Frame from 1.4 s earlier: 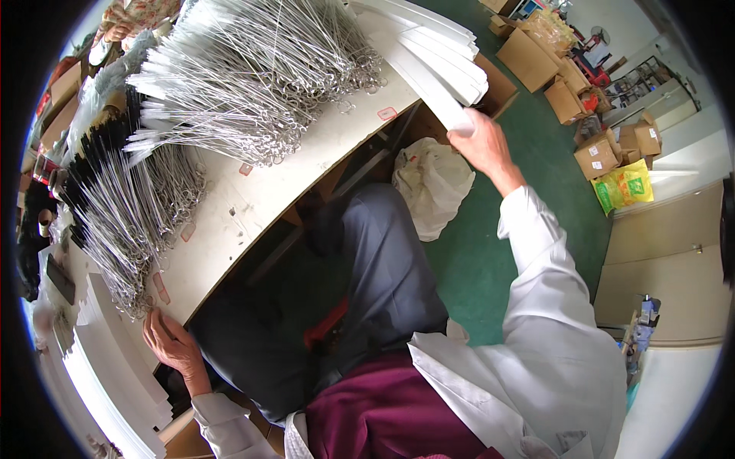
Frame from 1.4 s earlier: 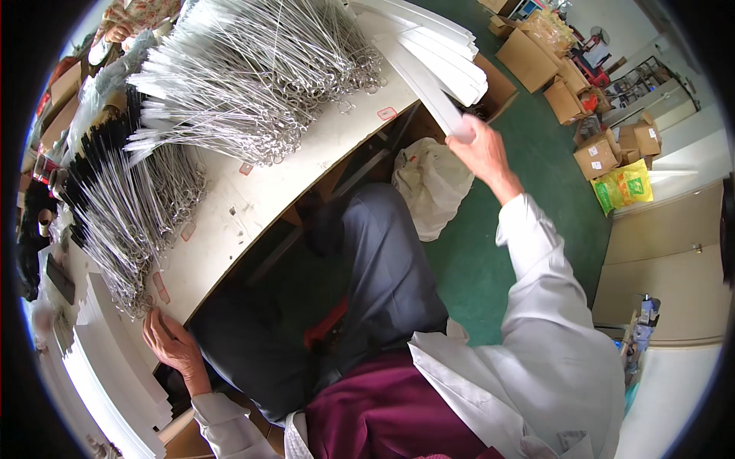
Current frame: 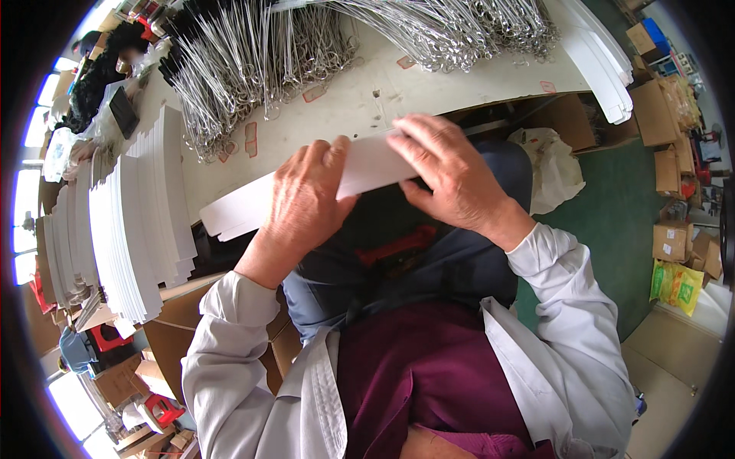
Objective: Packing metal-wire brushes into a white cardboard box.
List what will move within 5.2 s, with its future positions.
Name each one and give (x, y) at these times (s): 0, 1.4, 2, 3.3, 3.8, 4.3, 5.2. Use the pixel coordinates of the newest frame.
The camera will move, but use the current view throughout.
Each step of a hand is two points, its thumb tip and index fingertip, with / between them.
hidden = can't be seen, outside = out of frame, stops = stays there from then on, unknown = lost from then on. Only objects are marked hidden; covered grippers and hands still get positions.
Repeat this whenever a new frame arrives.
long white cardboard box: (322, 178) (313, 178) (313, 163) (307, 142) (312, 143) (329, 163) (356, 210)
left hand: (348, 197)/(349, 143) (342, 190)/(331, 148) (334, 183)/(320, 135) (331, 156)/(302, 120) (304, 177)/(276, 133) (277, 208)/(256, 174) (362, 245)/(340, 206)
right hand: (408, 183)/(395, 143) (389, 167)/(399, 130) (380, 166)/(363, 123) (377, 143)/(363, 102) (373, 153)/(359, 104) (418, 133)/(396, 110) (385, 207)/(387, 180)

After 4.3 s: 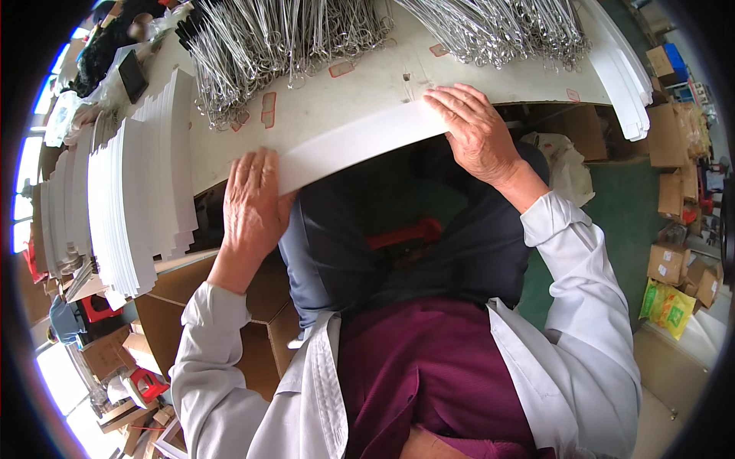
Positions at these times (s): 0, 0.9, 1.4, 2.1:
long white cardboard box: (350, 142) (376, 193) (380, 207) (376, 212)
left hand: (289, 184)/(272, 146) (376, 230)/(357, 188) (384, 238)/(367, 178) (395, 232)/(376, 179)
right hand: (444, 123)/(426, 97) (407, 193)/(413, 166) (401, 198)/(395, 201) (390, 206)/(390, 219)

